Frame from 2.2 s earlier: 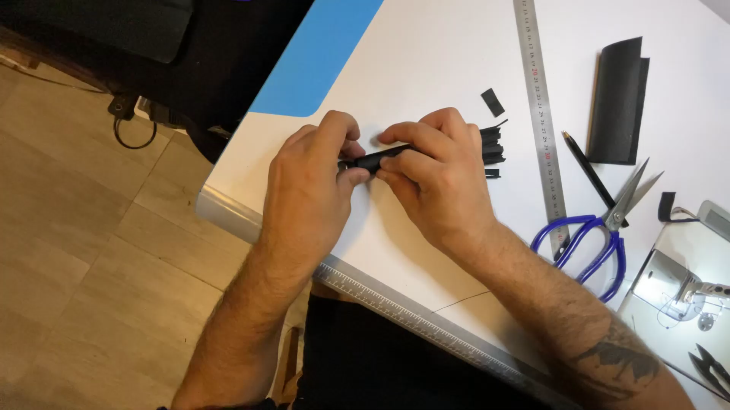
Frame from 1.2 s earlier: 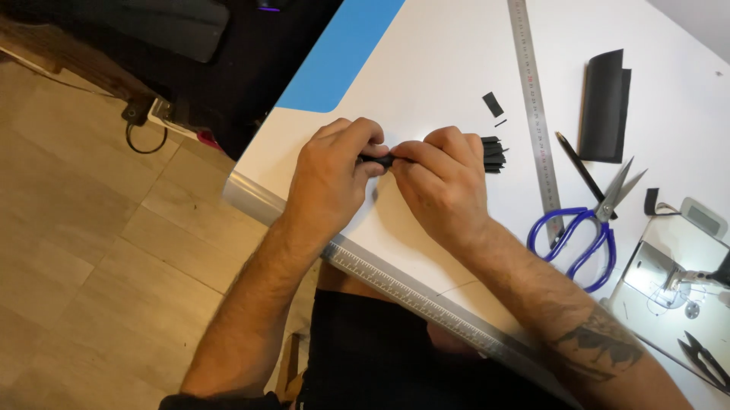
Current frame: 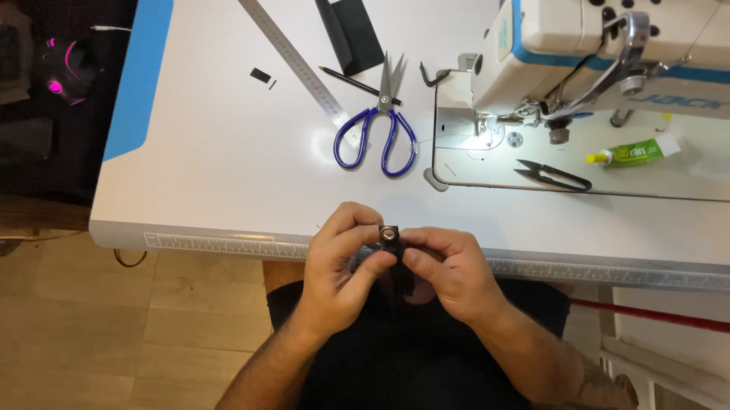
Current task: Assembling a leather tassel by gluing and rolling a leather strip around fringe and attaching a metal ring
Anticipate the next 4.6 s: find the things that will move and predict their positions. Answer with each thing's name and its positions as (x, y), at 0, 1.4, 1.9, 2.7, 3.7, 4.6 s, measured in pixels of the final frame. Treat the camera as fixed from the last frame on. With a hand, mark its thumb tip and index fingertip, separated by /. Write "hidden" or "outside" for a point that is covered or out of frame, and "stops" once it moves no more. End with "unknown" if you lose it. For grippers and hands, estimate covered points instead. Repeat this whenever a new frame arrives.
black leather tassel with metal eyelet: (394, 260) (363, 248) (359, 256) (375, 259) (372, 265) (374, 270)
left hand: (394, 250)/(395, 237) (365, 243)/(362, 229) (355, 241)/(369, 233) (383, 268)/(384, 250) (373, 262)/(375, 249) (384, 285)/(378, 284)
right hand: (402, 253)/(391, 244) (364, 235)/(364, 224) (359, 246)/(360, 223) (388, 255)/(387, 251) (385, 262)/(386, 262) (384, 276)/(396, 263)

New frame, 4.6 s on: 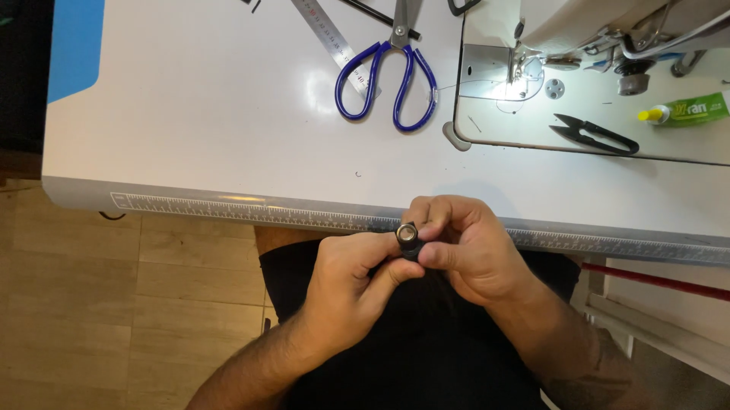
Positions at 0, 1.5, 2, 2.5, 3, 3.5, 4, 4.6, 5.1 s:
black leather tassel with metal eyelet: (409, 247) (397, 242) (397, 208) (348, 197) (358, 192) (384, 227) (375, 240) (356, 194) (365, 203)
left hand: (423, 267)/(412, 262) (423, 247)/(398, 228) (389, 259)/(380, 268) (356, 210)/(310, 172) (364, 194)/(307, 116) (392, 194)/(405, 185) (388, 199)/(408, 230) (359, 194)/(370, 214) (361, 203)/(361, 228)
right hand: (423, 255)/(434, 239) (423, 241)/(402, 195) (432, 147)/(429, 130) (328, 182)/(370, 160) (367, 177)/(357, 144) (388, 174)/(355, 172) (414, 182)/(351, 166) (453, 177)/(438, 221) (381, 217)/(382, 201)

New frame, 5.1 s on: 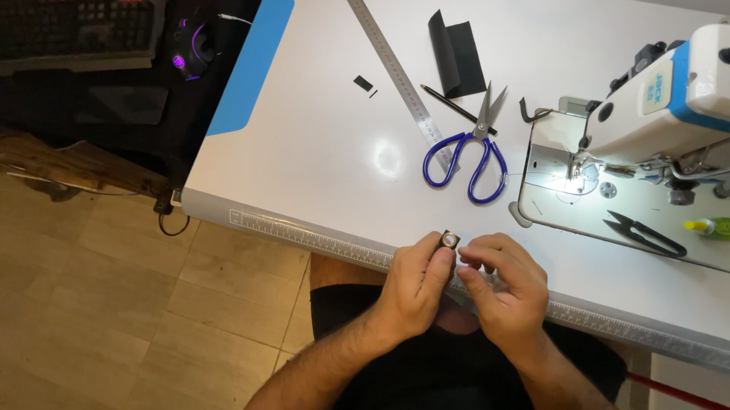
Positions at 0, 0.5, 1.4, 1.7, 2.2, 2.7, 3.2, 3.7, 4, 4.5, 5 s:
black leather tassel with metal eyelet: (448, 251) (458, 287) (470, 292) (457, 283) (450, 288) (465, 303) (468, 300) (460, 286) (462, 277) (451, 266) (461, 281)
left hand: (448, 250)/(440, 272) (458, 272)/(458, 306) (476, 292)/(464, 327) (456, 281)/(460, 310) (450, 278)/(460, 317) (459, 293)/(469, 322) (462, 302)/(466, 328) (461, 296)/(458, 299) (464, 289)/(465, 276) (462, 272)/(463, 277) (466, 280)/(466, 300)
right hand: (462, 264)/(462, 252) (466, 284)/(456, 258) (481, 279)/(461, 287) (473, 280)/(448, 244) (462, 276)/(461, 269) (485, 305)/(435, 274) (478, 300)/(453, 296) (474, 288)/(450, 266) (477, 282)/(462, 250) (492, 280)/(476, 235) (482, 264)/(472, 260)

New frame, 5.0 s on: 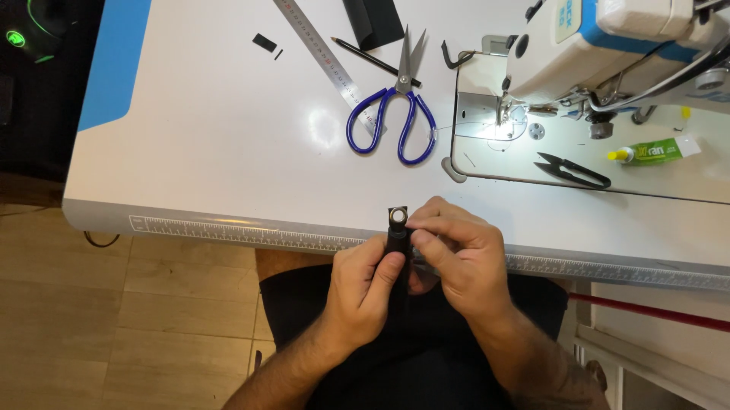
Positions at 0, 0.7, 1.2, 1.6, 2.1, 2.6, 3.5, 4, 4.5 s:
black leather tassel with metal eyelet: (398, 253) (408, 253) (300, 205) (302, 157) (276, 157) stops
green glue tube: (662, 150) (662, 150) (641, 157) (557, 187) (398, 244) (382, 217) (368, 218) (356, 214) (330, 239)
yellow glue cap: (617, 155) (617, 155) (616, 158) (533, 192) (374, 258) (350, 257) (321, 232) (316, 225) (315, 242)
left hand: (398, 254)/(404, 273) (408, 244)/(411, 255) (332, 168)/(303, 187) (302, 150)/(293, 138) (371, 265)/(374, 254) (355, 259)/(346, 254) (330, 235)/(334, 244) (328, 229)/(334, 235) (317, 229)/(332, 258)
right hand: (415, 233)/(405, 230) (430, 226)/(417, 226) (644, 171)/(639, 140) unknown

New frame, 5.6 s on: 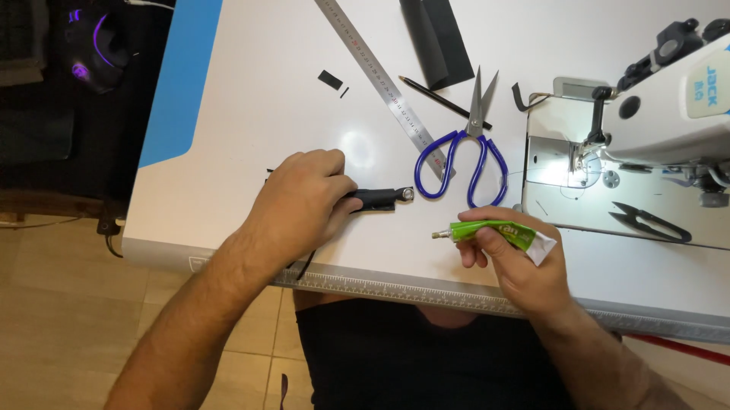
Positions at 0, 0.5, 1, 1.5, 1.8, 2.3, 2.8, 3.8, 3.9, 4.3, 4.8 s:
black leather tassel with metal eyelet: (354, 199) (366, 240) (367, 239) (367, 240) (367, 241) (365, 241) (367, 241) (366, 239) (366, 240) stops
green glue tube: (502, 233) (429, 193) (406, 196) (408, 194) (413, 190) (408, 199) (409, 205) (414, 191) (414, 193) (606, 206) (623, 258)
left hand: (355, 199)/(348, 191) (365, 223)/(346, 231) (367, 223)/(343, 238) (366, 224)/(342, 238) (365, 224)/(342, 238) (364, 223)/(343, 239) (364, 225)/(342, 240) (363, 223)/(343, 238) (364, 223)/(342, 239) (310, 230)/(327, 206) (374, 279)/(363, 276)
right hand: (473, 230)/(460, 215) (405, 194)/(402, 190) (385, 193)/(389, 195) (387, 187)/(392, 188) (390, 184)/(396, 186) (383, 190)/(388, 191) (385, 198)/(388, 197) (387, 192)/(389, 193) (397, 196)/(393, 190) (587, 190)/(562, 182) outside

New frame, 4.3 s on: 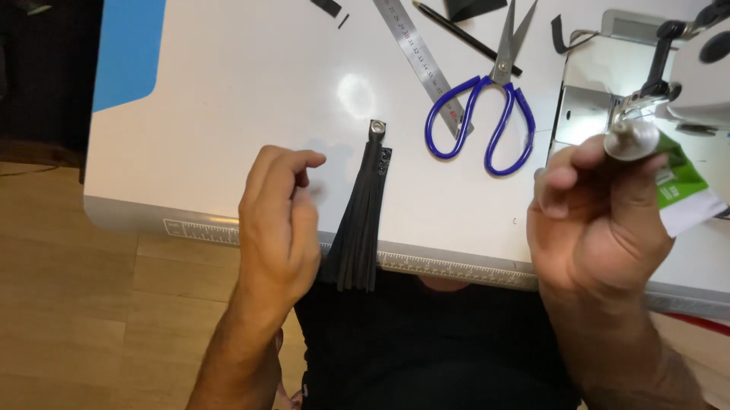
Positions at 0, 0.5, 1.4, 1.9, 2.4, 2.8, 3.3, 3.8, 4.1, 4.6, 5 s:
black leather tassel with metal eyelet: (364, 207) (364, 207) (364, 207) (364, 207) (364, 207) (364, 207) (364, 207) (364, 207) (369, 205) (376, 209) (454, 304)
green glue tube: (667, 177) (706, 241) outside outside (666, 320) (662, 317) (663, 324) outside outside outside outside
yellow glue cap: hidden (387, 303) (671, 351) (629, 322) (627, 316) (625, 312) (600, 313) (681, 202) (708, 160) outside outside
left hand: (303, 193)/(324, 165) (379, 255)/(365, 251) (575, 314)/(563, 282) (553, 301)/(542, 272) (574, 324)/(577, 285) (571, 308)/(549, 281) (555, 303)/(532, 307) (522, 287)/(520, 265) (371, 183)/(350, 166) (381, 202)/(369, 197) (471, 293)/(467, 291)
right hand: (647, 156)/(613, 143) outside (666, 346)/(632, 315) (629, 320)/(618, 297) (581, 297)/(565, 279) (583, 295)/(566, 277) (585, 298)/(567, 277) outside outside (553, 246)/(558, 243) (487, 282)/(487, 256)

